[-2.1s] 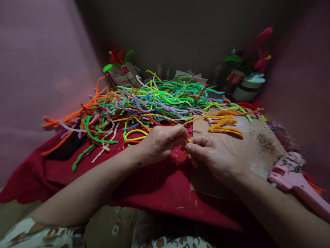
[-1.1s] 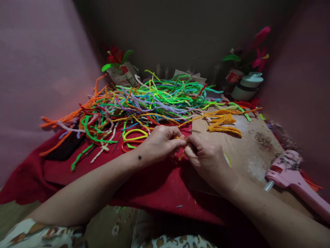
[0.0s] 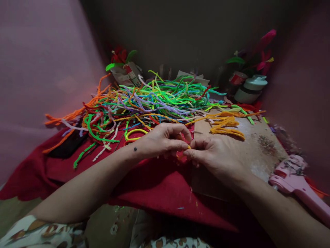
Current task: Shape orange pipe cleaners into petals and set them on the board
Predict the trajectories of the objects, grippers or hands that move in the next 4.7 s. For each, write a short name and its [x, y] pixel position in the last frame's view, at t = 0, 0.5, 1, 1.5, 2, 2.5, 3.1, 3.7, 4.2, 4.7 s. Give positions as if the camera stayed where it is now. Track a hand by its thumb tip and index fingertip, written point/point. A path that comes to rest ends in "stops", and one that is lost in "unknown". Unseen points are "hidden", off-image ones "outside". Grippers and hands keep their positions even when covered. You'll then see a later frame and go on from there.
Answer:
orange pipe cleaner: [189, 147] [194, 159] [188, 137] [188, 140] [184, 142] [186, 144] [183, 151] [193, 134] [193, 136] [197, 133]
left hand: [188, 149]/[188, 149] [184, 148]/[185, 152] [189, 131]/[188, 135] [190, 130]/[185, 135] [181, 126]/[181, 132] [187, 135]/[185, 137] [182, 139]/[181, 141] [189, 141]/[182, 146] [196, 148]/[192, 153] [181, 136]/[179, 138]
right hand: [184, 153]/[188, 160] [184, 153]/[188, 158] [186, 143]/[193, 152] [184, 144]/[188, 153] [183, 148]/[190, 155] [182, 149]/[191, 156] [178, 155]/[188, 162] [189, 136]/[196, 143] [190, 138]/[192, 142] [193, 133]/[197, 140]

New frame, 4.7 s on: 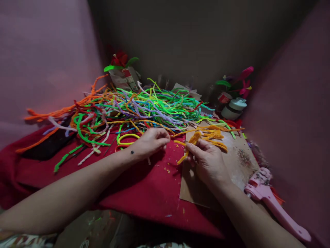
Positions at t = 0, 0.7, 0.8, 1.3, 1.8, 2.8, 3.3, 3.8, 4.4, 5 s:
orange pipe cleaner: [190, 144] [177, 160] [177, 159] [178, 158] [180, 154] [185, 148] [184, 148] [186, 146] [184, 148] [186, 150]
left hand: [175, 146]/[173, 147] [178, 150]/[179, 155] [179, 149]/[179, 154] [179, 145]/[176, 152] [178, 139]/[178, 145] [186, 156]/[185, 156] [182, 158]/[178, 161] [182, 152]/[181, 155] [180, 152]/[182, 151] [182, 155]/[177, 161]
right hand: [186, 144]/[189, 151] [174, 157]/[177, 165] [174, 157]/[178, 166] [175, 159]/[181, 168] [178, 155]/[185, 165] [187, 143]/[188, 145] [182, 149]/[185, 158] [184, 146]/[186, 155] [182, 150]/[182, 153] [183, 153]/[182, 156]

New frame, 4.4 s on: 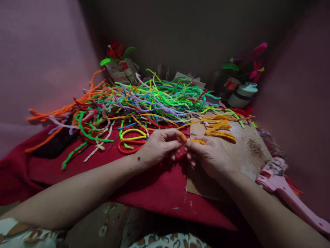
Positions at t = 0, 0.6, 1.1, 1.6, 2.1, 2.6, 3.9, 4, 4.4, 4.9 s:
orange pipe cleaner: [188, 141] [190, 142] [187, 143] [189, 145] [193, 145] [194, 140] [215, 115] [215, 116] [221, 117] [222, 118]
left hand: [184, 144]/[186, 144] [187, 147]/[182, 153] [181, 143]/[182, 142] [183, 145]/[185, 159] [183, 153]/[183, 160] [185, 147]/[182, 154] [210, 116]/[208, 118] [209, 117]/[207, 119] [215, 120]/[214, 119] [214, 121]/[214, 122]
right hand: [186, 143]/[186, 146] [187, 145]/[187, 148] [190, 144]/[193, 147] [187, 148]/[185, 148] [188, 148]/[186, 151] [189, 141]/[190, 146] [192, 149]/[188, 156] stops

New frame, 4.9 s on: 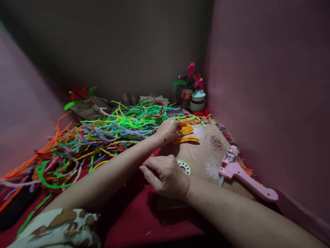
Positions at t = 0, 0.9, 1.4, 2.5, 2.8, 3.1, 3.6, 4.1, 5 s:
orange pipe cleaner: [157, 140] [157, 140] [157, 140] [156, 146] [160, 147] [165, 142] [170, 138] [171, 141] [171, 144]
left hand: [178, 131]/[180, 131] [138, 130]/[140, 131] [124, 146]/[128, 147] [131, 154]/[133, 157] [135, 159]/[138, 160] [135, 159]/[140, 160] [136, 161]/[139, 165] [139, 165]/[142, 167] [138, 168]/[142, 167]
right hand: [143, 170]/[148, 177] [140, 182]/[148, 189] [140, 186]/[149, 194] [146, 153]/[150, 148] [155, 145]/[152, 148] [163, 136]/[159, 139] [168, 130]/[165, 132] [149, 152]/[150, 154] [146, 158]/[147, 162]

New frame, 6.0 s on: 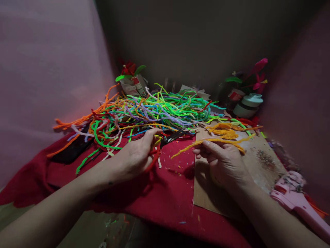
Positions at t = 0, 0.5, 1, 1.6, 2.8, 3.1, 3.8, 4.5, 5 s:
orange pipe cleaner: [214, 141] [220, 139] [218, 140] [219, 141] [224, 143] stops
scissors with yellow and red handles: [157, 143] [172, 151] stops
left hand: [152, 151]/[159, 135] [167, 154]/[171, 149] [165, 154]/[170, 149] [165, 156]/[170, 152] [162, 158]/[169, 152] [161, 154]/[169, 145] [161, 155]/[170, 149] [160, 156]/[169, 150] [160, 157]/[166, 154]

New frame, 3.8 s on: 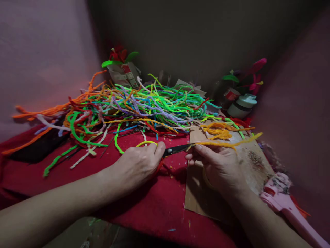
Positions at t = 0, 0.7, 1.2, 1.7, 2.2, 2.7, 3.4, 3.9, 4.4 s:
orange pipe cleaner: [219, 145] [218, 144] [220, 145] [212, 140] [217, 144] [238, 138] [234, 134] [233, 133] [197, 168]
scissors with yellow and red handles: [163, 152] [162, 152] [162, 152] [136, 133] [125, 144] stops
left hand: [152, 156]/[162, 149] [151, 156]/[161, 149] [150, 157]/[158, 154] [126, 137]/[132, 134] [186, 152]/[199, 139] [193, 136]/[190, 149] [187, 138]/[183, 149] [185, 135]/[186, 143] [185, 122]/[185, 128]
right hand: [196, 145]/[193, 147] [196, 145]/[194, 147] [196, 146]/[193, 148] [203, 143]/[201, 145] [205, 146]/[205, 144] [202, 144]/[200, 145] [200, 142]/[199, 146] [215, 135]/[211, 139] [204, 138]/[191, 139]

